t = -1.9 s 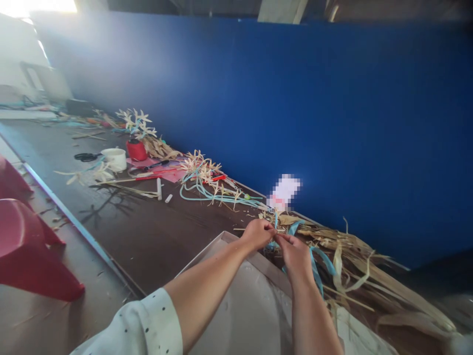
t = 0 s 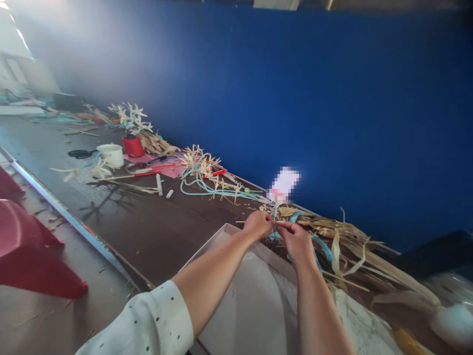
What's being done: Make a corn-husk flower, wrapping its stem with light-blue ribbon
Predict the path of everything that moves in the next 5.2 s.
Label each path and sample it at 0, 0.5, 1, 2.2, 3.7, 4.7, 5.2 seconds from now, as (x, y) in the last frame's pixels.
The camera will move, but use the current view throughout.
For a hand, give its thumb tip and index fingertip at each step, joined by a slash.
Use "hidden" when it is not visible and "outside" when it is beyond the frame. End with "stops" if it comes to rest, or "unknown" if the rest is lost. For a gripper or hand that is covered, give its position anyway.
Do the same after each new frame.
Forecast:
left hand: (275, 222)/(272, 225) (275, 223)/(273, 227) (276, 226)/(273, 228) (274, 224)/(272, 226) (281, 215)/(282, 219) (278, 215)/(277, 218) (281, 215)/(275, 219)

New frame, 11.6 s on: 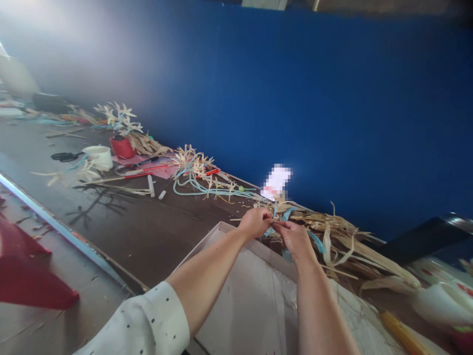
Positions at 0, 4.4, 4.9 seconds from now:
corn-husk flower with light-blue ribbon-wrapped stem: (276, 210) (286, 207) (287, 207)

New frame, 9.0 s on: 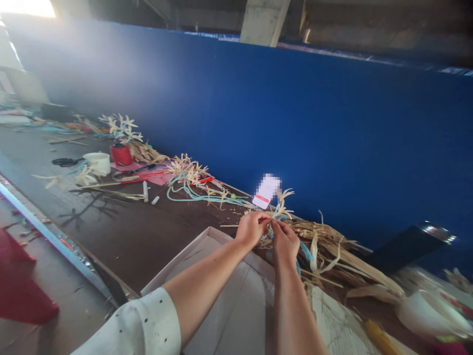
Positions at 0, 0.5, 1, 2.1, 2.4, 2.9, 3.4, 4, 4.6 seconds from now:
small corn-husk blossom sprig: (282, 213) (282, 214) (276, 213) (278, 211) (280, 210) (282, 210) (276, 209) (274, 210) (270, 212)
right hand: (274, 220)/(273, 219) (273, 220)/(273, 219) (272, 220)/(271, 219) (274, 219)/(273, 217) (275, 219)/(274, 216) (275, 219)/(275, 216) (272, 220)/(272, 216) (271, 220)/(270, 216) (294, 215)/(295, 211)

